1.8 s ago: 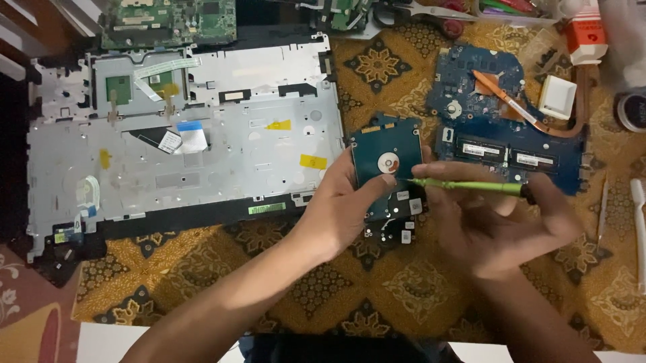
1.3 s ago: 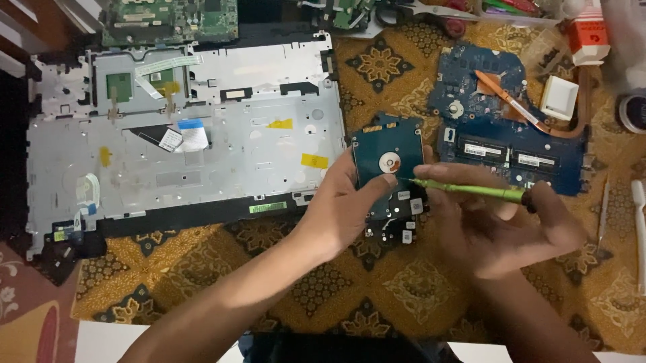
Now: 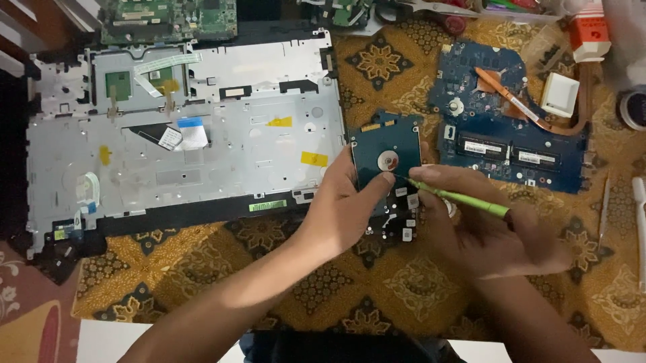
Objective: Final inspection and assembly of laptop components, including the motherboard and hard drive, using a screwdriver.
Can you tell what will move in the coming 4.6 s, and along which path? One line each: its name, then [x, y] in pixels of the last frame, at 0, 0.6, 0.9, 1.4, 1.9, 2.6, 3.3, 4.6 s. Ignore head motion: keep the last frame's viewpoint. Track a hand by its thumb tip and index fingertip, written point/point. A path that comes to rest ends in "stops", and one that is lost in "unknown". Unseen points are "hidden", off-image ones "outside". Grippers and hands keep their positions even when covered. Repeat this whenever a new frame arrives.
green screwdriver: [459, 199] [456, 199] [455, 199] [447, 204] [455, 196] [460, 200] [465, 200] [488, 240]
left hand: [392, 170]/[396, 142] [391, 169]/[399, 145] [391, 170]/[398, 143] [385, 170]/[391, 135] [372, 172]/[394, 143] [369, 193]/[371, 201] [374, 193]/[370, 201] [384, 177]/[394, 145]
right hand: [426, 194]/[523, 211] [421, 195]/[515, 214] [426, 198]/[516, 205] [418, 206]/[506, 219] [421, 198]/[488, 189] [427, 199]/[523, 208] [433, 212]/[447, 173] [466, 263]/[456, 201]

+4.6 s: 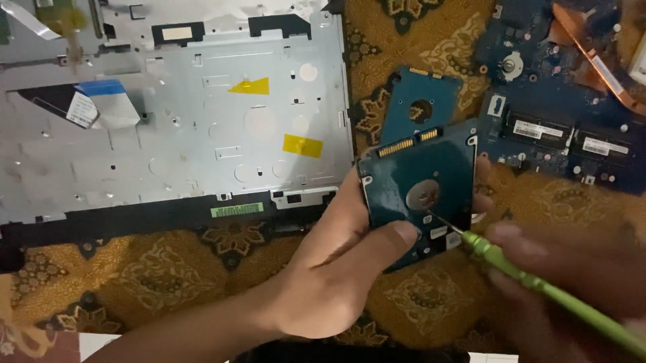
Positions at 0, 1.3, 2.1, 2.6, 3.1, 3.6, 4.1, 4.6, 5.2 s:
hard drive with blue circuit board: [422, 200] [427, 202] [422, 198] [427, 202] [432, 218] [428, 219] [420, 211] [436, 226] [443, 243]
green screwdriver: [545, 289] [557, 291] [544, 256] [542, 273] outside [629, 288] [585, 275] [645, 296] [626, 286]
left hand: [415, 218]/[430, 148] [414, 216]/[439, 164] [405, 218]/[425, 163] [412, 220]/[441, 165] [428, 241]/[448, 156] [432, 245]/[441, 154] [427, 239]/[443, 155] [439, 250]/[454, 167] [448, 264]/[473, 177]
right hand: [504, 309]/[503, 225] [479, 247]/[612, 300] [488, 253]/[541, 248] [480, 257]/[574, 288] [583, 240]/[576, 257] [557, 247]/[561, 244] [528, 278]/[523, 222] [552, 252]/[563, 257] [539, 256]/[562, 242]

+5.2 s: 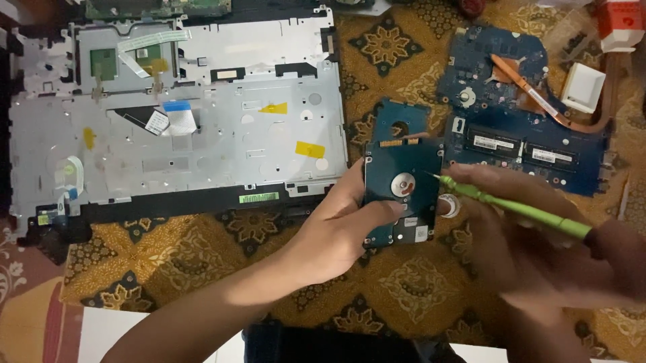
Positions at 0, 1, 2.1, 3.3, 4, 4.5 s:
hard drive with blue circuit board: [402, 193] [401, 193] [389, 190] [391, 195] [401, 195] [401, 195]
green screwdriver: [515, 207] [493, 200] [463, 197] [472, 206] [551, 190] [540, 187]
left hand: [402, 200]/[420, 151] [404, 199]/[425, 162] [388, 190]/[403, 163] [392, 189]/[402, 160] [404, 189]/[417, 148] [403, 190]/[406, 143]
right hand: [465, 197]/[474, 183] [463, 210]/[454, 175] [441, 202]/[525, 198] [439, 211]/[533, 196] [490, 179]/[493, 162] [484, 173]/[485, 151]

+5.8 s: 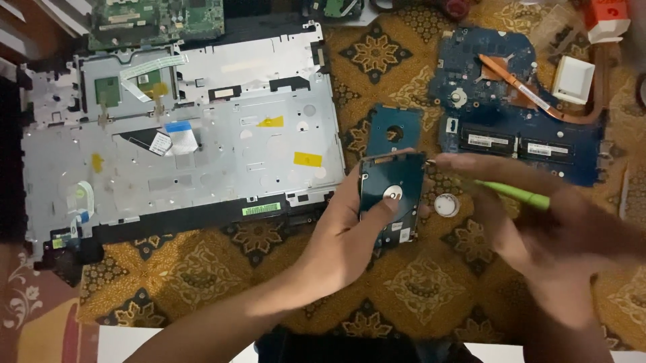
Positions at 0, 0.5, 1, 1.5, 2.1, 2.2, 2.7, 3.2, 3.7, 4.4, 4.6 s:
hard drive with blue circuit board: [392, 200] [394, 206] [393, 209] [394, 210] [391, 212] [389, 210] [386, 210] [388, 213] [388, 215] [391, 219] [392, 223]
green screwdriver: [505, 190] [501, 210] [494, 204] [487, 206] [482, 209] [480, 208] [473, 204] [484, 216] [475, 218] [469, 230] [445, 224]
left hand: [399, 196]/[413, 153] [395, 203]/[384, 127] [396, 205]/[394, 136] [394, 206]/[393, 136] [393, 210]/[391, 137] [394, 212]/[390, 140] [398, 216]/[404, 150] [405, 226]/[415, 154] [407, 230]/[427, 155] [402, 232]/[424, 158] [408, 231]/[429, 157]
right hand: [483, 206]/[455, 162] [478, 204]/[509, 190] [462, 203]/[554, 202] [451, 206]/[536, 198] [450, 209]/[535, 210] [448, 218]/[531, 203] [464, 218]/[485, 205] [461, 223]/[473, 201] [463, 219]/[464, 207] [443, 232]/[452, 215] [453, 230]/[445, 219]

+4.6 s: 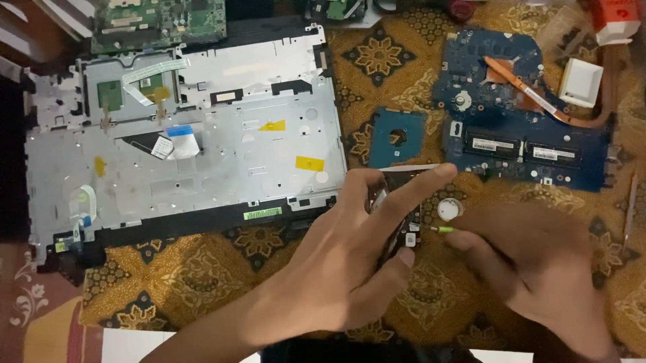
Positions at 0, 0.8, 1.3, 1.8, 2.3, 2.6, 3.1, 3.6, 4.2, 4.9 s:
hard drive with blue circuit board: [396, 232] [399, 231] [399, 234] [400, 239] [391, 224] [383, 304] [310, 343] [275, 284] [278, 281] [296, 233]
green screwdriver: [449, 231] [445, 229] [467, 241] [434, 236] [488, 234] [491, 252] [494, 251] [398, 245] [391, 230] [417, 207]
left hand: [412, 240]/[434, 165] [406, 243]/[436, 173] [407, 246]/[437, 174] [414, 258]/[444, 187] [395, 250]/[426, 161] [364, 279]/[418, 171] [348, 330]/[384, 212] [280, 319]/[334, 211] [278, 303]/[334, 208] [305, 247]/[352, 176]
right hand: [458, 237]/[450, 226] [443, 261]/[446, 218] [437, 237]/[440, 245] [438, 285]/[441, 222] [460, 241]/[463, 237] [526, 313]/[503, 263] [501, 288]/[523, 240] [437, 312]/[403, 237] [431, 322]/[395, 218] outside/[394, 216]

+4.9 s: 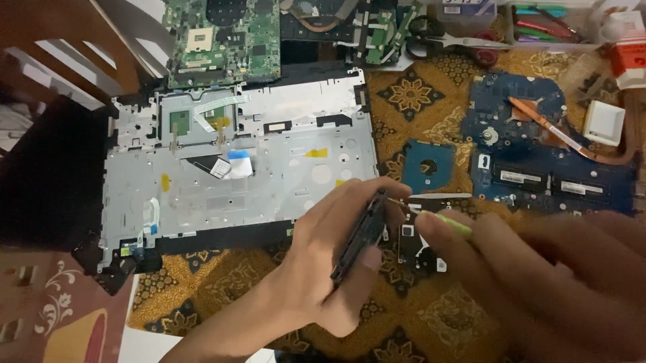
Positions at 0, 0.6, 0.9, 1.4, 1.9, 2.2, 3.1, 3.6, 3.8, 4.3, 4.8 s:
hard drive with blue circuit board: [360, 237] [364, 216] [367, 213] [347, 218] [343, 238] [343, 233] [344, 243] [340, 241] [332, 225] [349, 224] [347, 221]
green screwdriver: [454, 226] [416, 202] [421, 196] [423, 237] [397, 251] [383, 256] [409, 264] [373, 255] [403, 260] [389, 216] [385, 212]
left hand: [375, 245]/[404, 193] [380, 222]/[402, 190] [377, 221]/[396, 203] [373, 213]/[382, 179] [330, 170]/[360, 203] [339, 170]/[355, 211] [358, 178]/[349, 209] [361, 177]/[347, 207] [313, 155]/[349, 194] [306, 164]/[372, 176] [328, 176]/[368, 175]
right hand: outside/[436, 232] [440, 244]/[431, 194] [436, 225]/[442, 191] [438, 279]/[421, 218] outside/[394, 248] outside/[379, 246] outside/[381, 266] [413, 324]/[387, 256] outside/[400, 239] [445, 234]/[398, 207] [440, 224]/[395, 204]

